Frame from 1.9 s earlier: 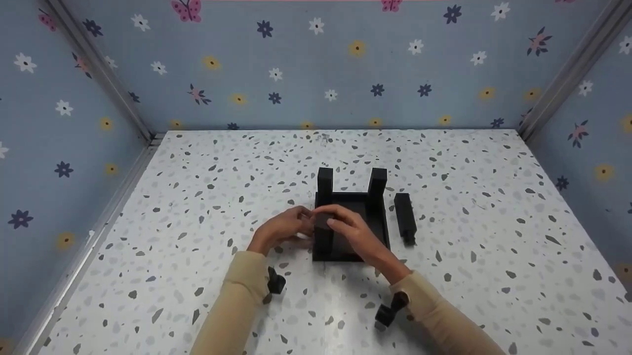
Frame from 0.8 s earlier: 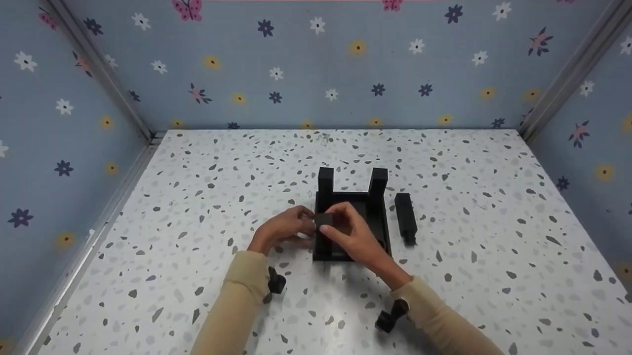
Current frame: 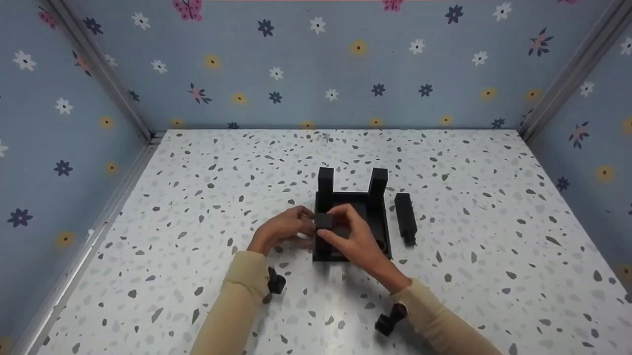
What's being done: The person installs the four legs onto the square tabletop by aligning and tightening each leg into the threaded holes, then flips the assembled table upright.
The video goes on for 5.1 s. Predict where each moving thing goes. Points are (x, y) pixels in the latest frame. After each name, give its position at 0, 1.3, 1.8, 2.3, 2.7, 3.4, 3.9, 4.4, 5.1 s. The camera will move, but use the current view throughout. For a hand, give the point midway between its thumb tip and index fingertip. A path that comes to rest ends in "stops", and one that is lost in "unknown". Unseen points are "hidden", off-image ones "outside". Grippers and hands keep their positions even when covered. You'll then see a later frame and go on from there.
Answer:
right hand: (317, 219) (315, 219) (332, 208) (362, 188) (379, 184) (393, 186) (395, 188) (398, 192) (398, 196)

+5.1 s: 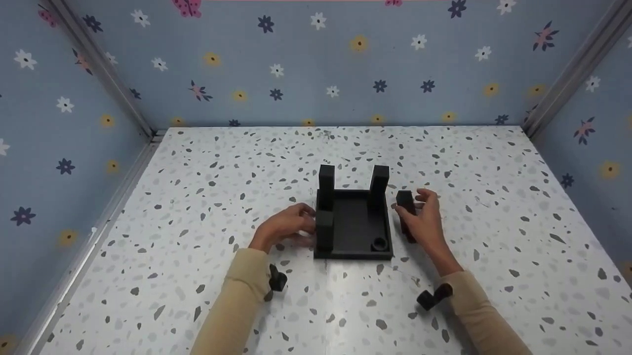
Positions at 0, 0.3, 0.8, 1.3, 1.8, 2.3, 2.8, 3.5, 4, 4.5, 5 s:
black square table leg: (407, 216) (407, 216) (407, 212) (409, 208) (412, 205) (412, 203) (411, 201) (406, 205) (396, 212) (390, 218) (384, 225)
right hand: (399, 193) (401, 195) (407, 194) (409, 188) (412, 185) (412, 184) (412, 185) (407, 192) (398, 200) (391, 207) (386, 213)

